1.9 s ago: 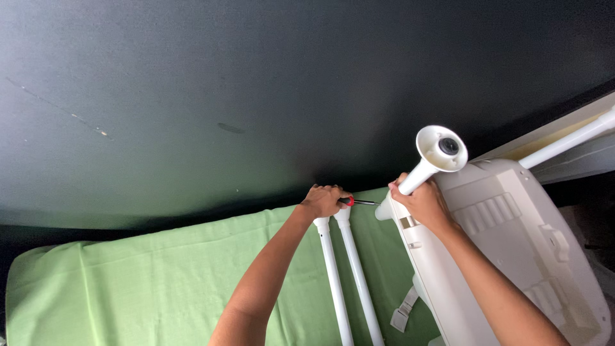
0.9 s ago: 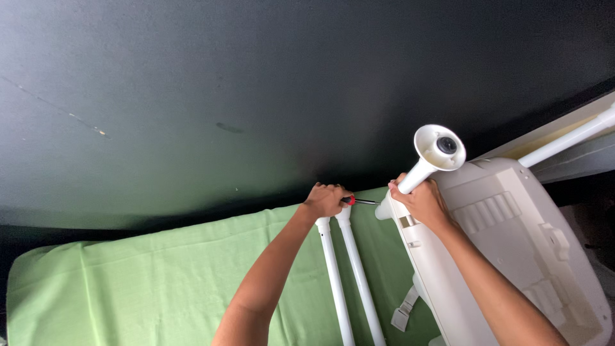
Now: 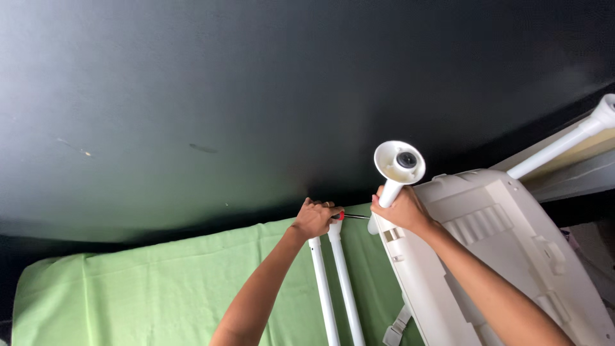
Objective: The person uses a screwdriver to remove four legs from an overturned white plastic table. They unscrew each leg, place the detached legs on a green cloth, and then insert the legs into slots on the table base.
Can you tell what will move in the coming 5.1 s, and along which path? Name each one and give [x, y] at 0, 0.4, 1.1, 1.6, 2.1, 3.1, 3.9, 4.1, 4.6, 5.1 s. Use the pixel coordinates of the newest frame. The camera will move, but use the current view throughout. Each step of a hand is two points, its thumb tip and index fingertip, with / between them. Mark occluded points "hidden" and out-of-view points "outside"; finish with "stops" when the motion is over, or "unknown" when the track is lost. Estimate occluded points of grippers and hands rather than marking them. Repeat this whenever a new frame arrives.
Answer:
red and black screwdriver: [341, 215] [343, 216] [346, 215] [346, 217] [343, 218] [339, 220] [343, 218] [344, 215] [345, 217] [288, 250]
white table leg with flared foot: [393, 185] [394, 187] [391, 187] [390, 193] [403, 187] [419, 182] [413, 179] [408, 181] [401, 194] [400, 190]
white plastic table base: [488, 261] [487, 254] [490, 246] [487, 242] [485, 245] [464, 248] [469, 243] [475, 245] [479, 238] [489, 255]
left hand: [332, 222]/[341, 210] [332, 222]/[342, 212] [335, 222]/[344, 210] [335, 223]/[344, 211] [331, 221]/[341, 209] [334, 225]/[342, 210] [338, 226]/[345, 213] [338, 222]/[346, 212] [335, 226]/[345, 216] [282, 253]/[286, 240]
right hand: [374, 200]/[388, 205] [371, 200]/[388, 206] [368, 199]/[388, 212] [366, 206]/[387, 216] [372, 204]/[390, 216] [377, 204]/[395, 215] [374, 197]/[380, 204] [373, 196]/[381, 209] [371, 203]/[382, 217] [372, 202]/[384, 217]

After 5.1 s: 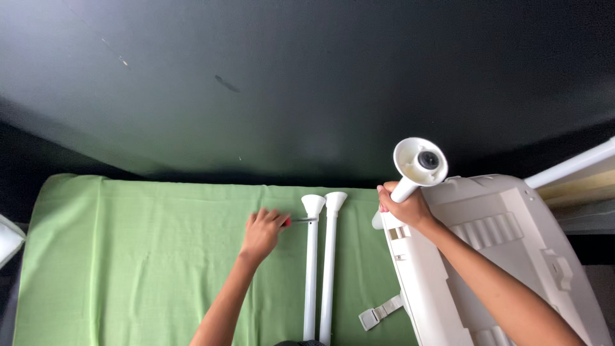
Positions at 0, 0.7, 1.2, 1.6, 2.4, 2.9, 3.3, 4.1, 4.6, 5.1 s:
red and black screwdriver: [286, 222] [286, 274] stops
white table leg with flared foot: [408, 183] [401, 191] [399, 191] [399, 190] [398, 185] [403, 187] [423, 181] [412, 180] [386, 189] [341, 159]
white plastic table base: [488, 263] [508, 297] [509, 303] [506, 308] [505, 307] [507, 307] [504, 304] [501, 309] stops
left hand: [281, 226]/[287, 215] [428, 182]/[423, 180] [420, 175]/[416, 174] [419, 176]/[416, 178] [421, 172]/[407, 183] [422, 162]/[415, 172] [448, 144]/[437, 167] [429, 182]/[409, 156] [403, 175]/[371, 169] [337, 116]/[312, 123]
right hand: [377, 190]/[387, 207] [375, 202]/[380, 184] [374, 204]/[378, 192] [375, 211]/[383, 209] [378, 232]/[392, 208] [377, 230]/[392, 207] [376, 227]/[390, 204] [375, 227]/[386, 204] stops

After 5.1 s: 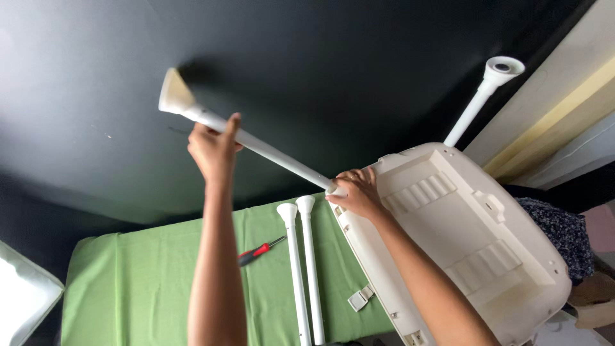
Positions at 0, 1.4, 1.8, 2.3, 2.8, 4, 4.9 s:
red and black screwdriver: [259, 251] [259, 251] [259, 251] [260, 264] [284, 263] outside [532, 159]
white table leg with flared foot: [248, 140] [325, 261] [327, 267] [346, 271] [346, 271] hidden hidden
white table leg with flared foot: [478, 102] [478, 102] [478, 102] [478, 102] [478, 102] [478, 102] [471, 116]
white plastic table base: [449, 240] [445, 244] [441, 243] [437, 246] [440, 249] stops
left hand: [239, 115]/[229, 125] [332, 293]/[338, 287] [333, 296]/[339, 291] [257, 267]/[254, 250] [284, 263]/[279, 256] [513, 219]/[506, 205] [470, 136]/[454, 138]
right hand: [328, 199]/[333, 184] [373, 295]/[384, 236] [362, 274]/[381, 217] [348, 279]/[371, 229] [380, 279]/[396, 244] [585, 244]/[562, 237] [484, 178]/[479, 170]

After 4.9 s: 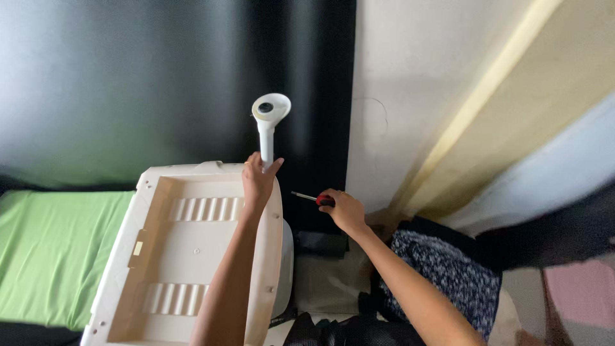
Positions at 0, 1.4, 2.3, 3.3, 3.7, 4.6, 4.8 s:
red and black screwdriver: [321, 200] [300, 202] [295, 201] stops
white table leg with flared foot: [267, 139] [271, 145] [267, 149] [262, 145] [255, 152] [254, 149] [259, 149]
left hand: [281, 160]/[270, 158] [281, 163]/[274, 173] [278, 165]/[275, 172] [279, 165]/[262, 170] [263, 166]/[262, 179] [265, 167]/[262, 176] [268, 162]/[267, 174]
right hand: [318, 208]/[322, 198] [302, 209]/[299, 201] [298, 207]/[295, 199] [294, 205]/[291, 194] [293, 208]/[290, 197] stops

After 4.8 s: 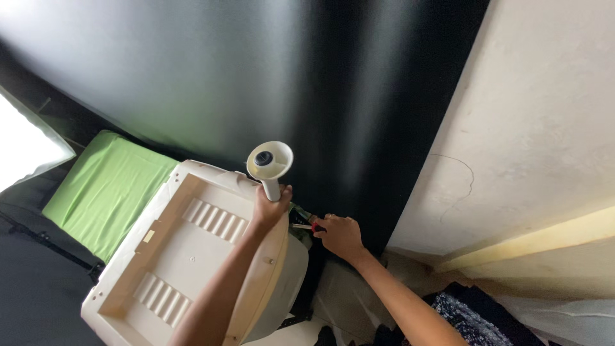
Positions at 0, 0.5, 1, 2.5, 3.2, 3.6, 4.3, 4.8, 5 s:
white table leg with flared foot: [271, 183] [265, 172] [276, 171] [257, 167] [253, 172] [265, 173] [263, 171] [277, 180] [273, 175]
left hand: [290, 188]/[286, 200] [288, 187]/[281, 194] [291, 172]/[289, 186] [285, 182]/[271, 191] [281, 186]/[271, 196] [293, 193]/[283, 194] [295, 193]/[288, 198] [290, 181]/[290, 192] [288, 177]/[288, 189]

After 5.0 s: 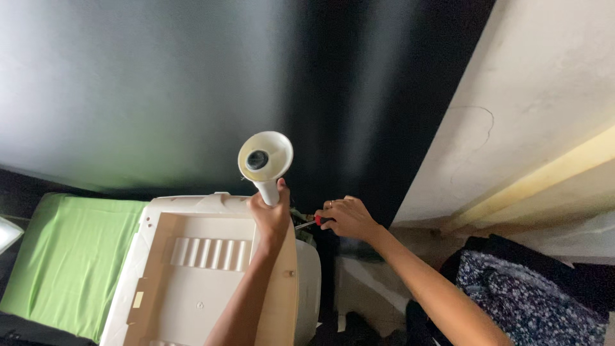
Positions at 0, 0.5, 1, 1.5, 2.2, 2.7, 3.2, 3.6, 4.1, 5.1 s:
red and black screwdriver: [318, 220] [318, 221] [326, 221] [308, 234] [311, 237] [310, 238] [313, 232] [319, 244] [316, 228] [318, 212]
white table leg with flared foot: [267, 185] [261, 186] [237, 177] [256, 177] [240, 139] [273, 149] [298, 169] [325, 176] [281, 166] [306, 182]
white plastic table base: [202, 279] [202, 279] [202, 279] [212, 295] [192, 345] outside outside outside outside outside
left hand: [284, 183]/[286, 196] [281, 182]/[286, 199] [269, 177]/[270, 196] [277, 177]/[281, 193] [263, 131]/[266, 150] [297, 178]/[268, 170] [318, 195]/[290, 179] [335, 195]/[319, 175] [308, 179]/[280, 169] [302, 200]/[306, 172]
right hand: [321, 230]/[316, 219] [321, 228]/[318, 217] [327, 230]/[328, 220] [277, 248]/[288, 237] [283, 243]/[295, 235] [284, 247]/[302, 245] [297, 246]/[305, 239] [301, 234]/[303, 231] [296, 242]/[304, 235] [291, 234]/[305, 217]

